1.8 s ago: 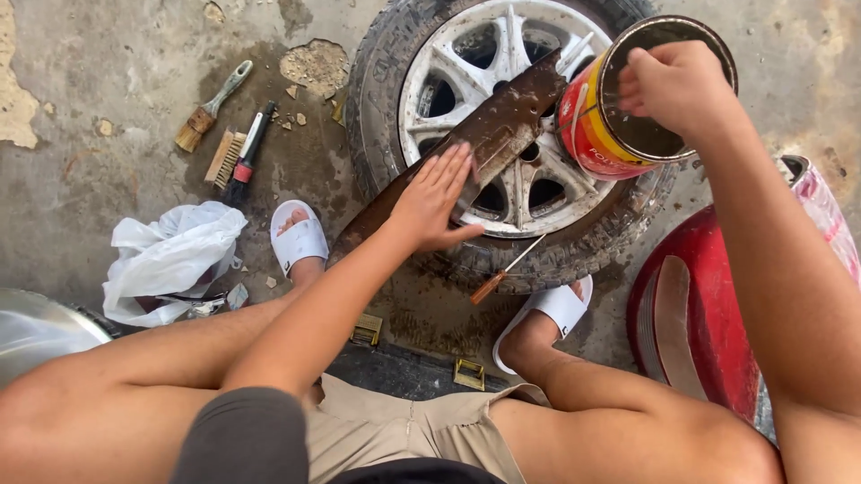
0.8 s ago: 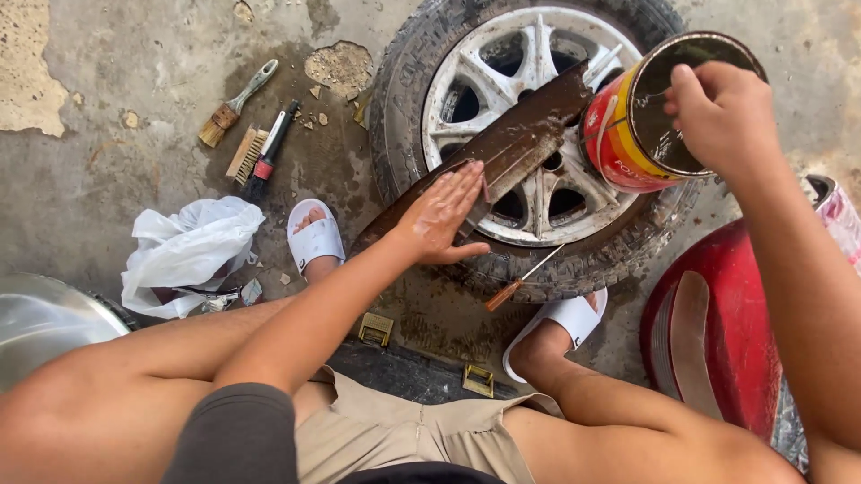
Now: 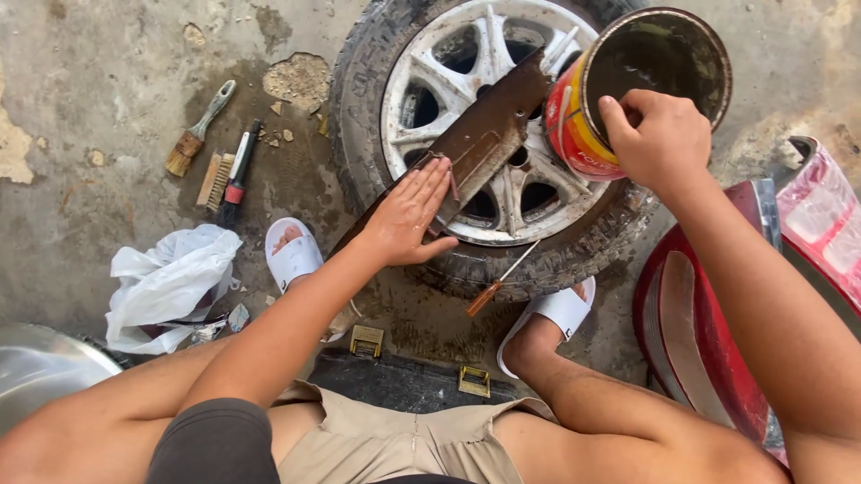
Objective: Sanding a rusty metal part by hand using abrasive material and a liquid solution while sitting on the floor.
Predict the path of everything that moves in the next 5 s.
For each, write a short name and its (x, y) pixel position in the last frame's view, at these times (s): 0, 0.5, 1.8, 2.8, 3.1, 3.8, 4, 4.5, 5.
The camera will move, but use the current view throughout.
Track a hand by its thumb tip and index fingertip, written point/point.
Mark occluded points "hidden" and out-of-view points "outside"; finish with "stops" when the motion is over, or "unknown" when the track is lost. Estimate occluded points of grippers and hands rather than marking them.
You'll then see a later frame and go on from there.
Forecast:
rusty metal chain guard: (433, 172) (425, 180) (401, 188) (433, 212) (457, 219) (459, 225) (456, 222) (451, 223) (444, 220)
red and yellow tin can: (638, 94) (637, 95) (632, 101) (627, 100) (627, 100) (626, 100) (600, 112) (564, 167) (560, 169)
piece of sandpaper: (430, 181) (426, 198) (497, 118) (440, 234) (461, 242) (462, 215) (461, 212) (457, 211) (448, 206)
left hand: (455, 238)/(449, 171) (448, 219)/(448, 182) (380, 221)/(374, 211) (452, 251)/(451, 212) (484, 251)/(470, 222) (476, 233)/(479, 201) (476, 234)/(478, 203) (475, 239)/(475, 201) (462, 231)/(468, 196)
right hand: (611, 103)/(623, 115) (610, 106)/(621, 123) (599, 131)/(618, 147) (597, 128)/(612, 137) (596, 130)/(612, 137) (578, 142)/(617, 164) (545, 167)/(586, 174) (527, 236)/(557, 235) (529, 239)/(557, 233)

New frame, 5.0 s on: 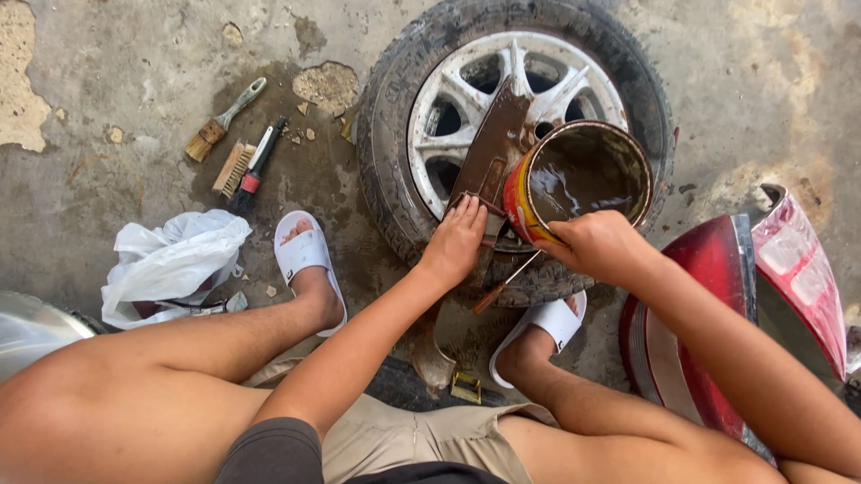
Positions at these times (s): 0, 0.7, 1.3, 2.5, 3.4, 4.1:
rusty metal chain guard: (460, 226) (460, 230) (473, 214) (465, 242) (460, 250) (463, 249)
red and yellow tin can: (579, 186) (550, 249) (556, 267) (567, 260) (617, 173) (622, 186)
piece of sandpaper: (467, 212) (468, 206) (497, 162) (479, 187) (479, 196) (478, 201)
left hand: (476, 238)/(485, 206) (471, 224)/(483, 199) (521, 213)/(510, 157) (502, 222)/(491, 178) (499, 228)/(493, 188) (494, 229)/(494, 226)
right hand: (544, 246)/(569, 243) (525, 313)/(554, 316) (526, 340)/(566, 333) (600, 225)/(595, 208) (661, 149)/(702, 125) (477, 264)/(493, 263)

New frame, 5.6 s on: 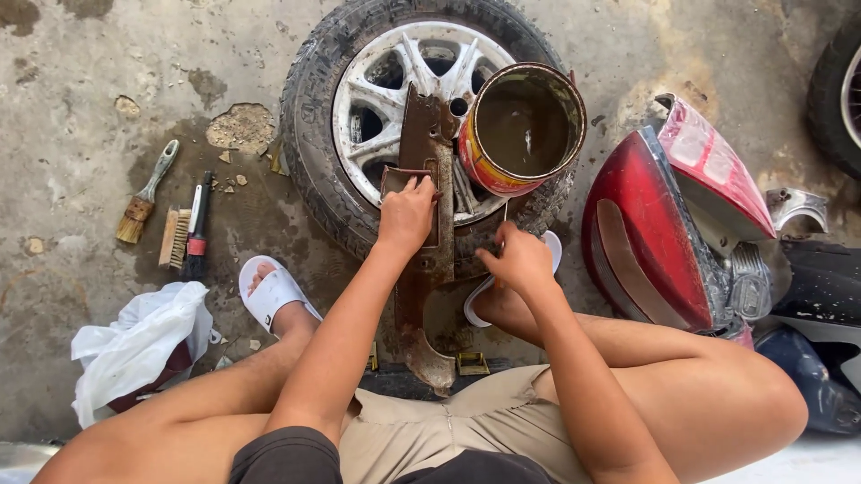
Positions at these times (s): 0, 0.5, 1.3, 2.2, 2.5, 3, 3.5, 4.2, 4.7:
rusty metal chain guard: (425, 242) (427, 241) (423, 238) (445, 244) (449, 236) (449, 247) (459, 252) (448, 241) (447, 237)
piece of sandpaper: (406, 186) (407, 184) (415, 183) (428, 149) (424, 109) (424, 149) (435, 127) (435, 136) (433, 127)
orange-handled screwdriver: (503, 231) (552, 196) (554, 204) stops
left hand: (433, 200)/(429, 183) (435, 203)/(430, 193) (442, 200)/(438, 195) (452, 171)/(438, 135) (456, 118)/(434, 92) (459, 165)/(435, 139) (460, 150)/(439, 123) (466, 152)/(432, 128) (468, 138)/(434, 115)
right hand: (482, 255)/(501, 249) (545, 210)/(552, 198) (441, 258)/(441, 284) (455, 276)/(456, 304) (459, 278)/(461, 303) (451, 279)/(460, 310) (465, 277)/(471, 307) (449, 276)/(457, 307) (446, 275)/(456, 308)

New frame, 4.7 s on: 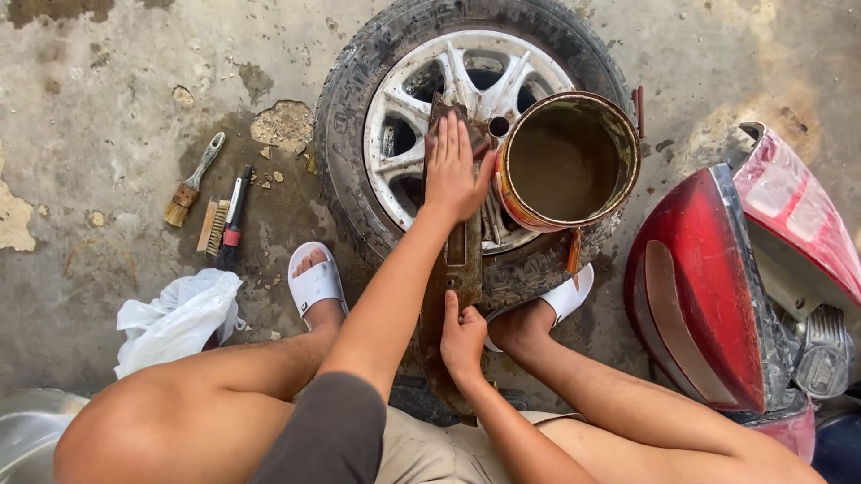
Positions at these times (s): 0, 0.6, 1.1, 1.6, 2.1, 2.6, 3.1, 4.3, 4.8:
rusty metal chain guard: (457, 255) (457, 253) (460, 240) (459, 239) (460, 253) (463, 256) (460, 255) (453, 257) (435, 248)
piece of sandpaper: (455, 136) (463, 133) (462, 126) (461, 119) (460, 112) (466, 115) (461, 114) (455, 123) (451, 140)
right hand: (450, 297)/(457, 332) (445, 292)/(455, 332) (454, 282)/(456, 320) (447, 291)/(458, 327) (445, 298)/(454, 331) (446, 299)/(450, 334) (443, 299)/(446, 335) (444, 291)/(452, 332) (440, 226)/(463, 195)

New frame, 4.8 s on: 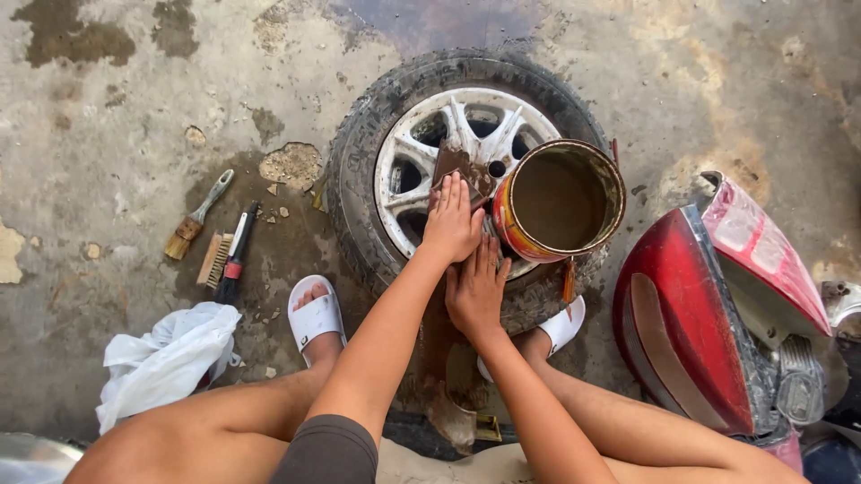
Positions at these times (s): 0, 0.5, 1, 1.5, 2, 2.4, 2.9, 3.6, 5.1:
piece of sandpaper: (460, 188) (462, 182) (461, 174) (458, 171) (462, 184) (460, 169) (461, 155) (465, 156) (461, 175)
left hand: (482, 211)/(462, 180) (490, 203)/(466, 171) (477, 199)/(460, 161) (485, 194)/(462, 160) (493, 204)/(459, 175) (492, 178)/(457, 159) (500, 167)/(464, 146) (504, 166)/(465, 143) (491, 185)/(462, 156)

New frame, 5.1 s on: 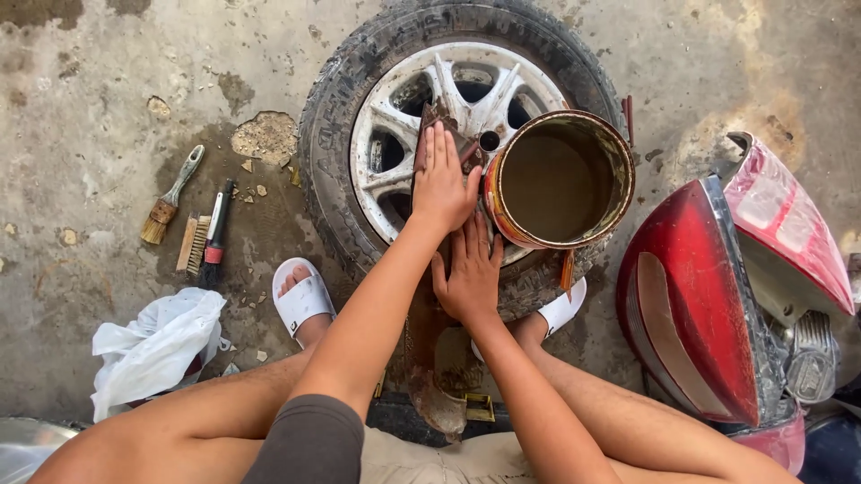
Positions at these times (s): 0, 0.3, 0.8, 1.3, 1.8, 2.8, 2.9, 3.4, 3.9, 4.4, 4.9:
piece of sandpaper: (447, 148) (448, 134) (447, 129) (444, 135) (443, 132) (423, 216) (422, 226) (426, 224) (420, 226) (433, 192) (417, 152)
left hand: (480, 160)/(449, 125) (483, 147)/(445, 113) (481, 147)/(445, 113) (487, 150)/(447, 117) (484, 147)/(448, 112) (466, 240)/(432, 199) (463, 253)/(429, 210) (454, 247)/(439, 220) (450, 250)/(444, 239) (460, 215)/(458, 210) (480, 193)/(438, 142)
right hand: (436, 250)/(454, 214) (435, 254)/(460, 215) (434, 252)/(456, 213) (432, 251)/(450, 214) (430, 251)/(449, 214) (538, 163)/(545, 177) (534, 141)/(519, 166) (463, 196)/(455, 210) (453, 257)/(450, 264) (456, 260)/(457, 256) (451, 255)/(458, 255)

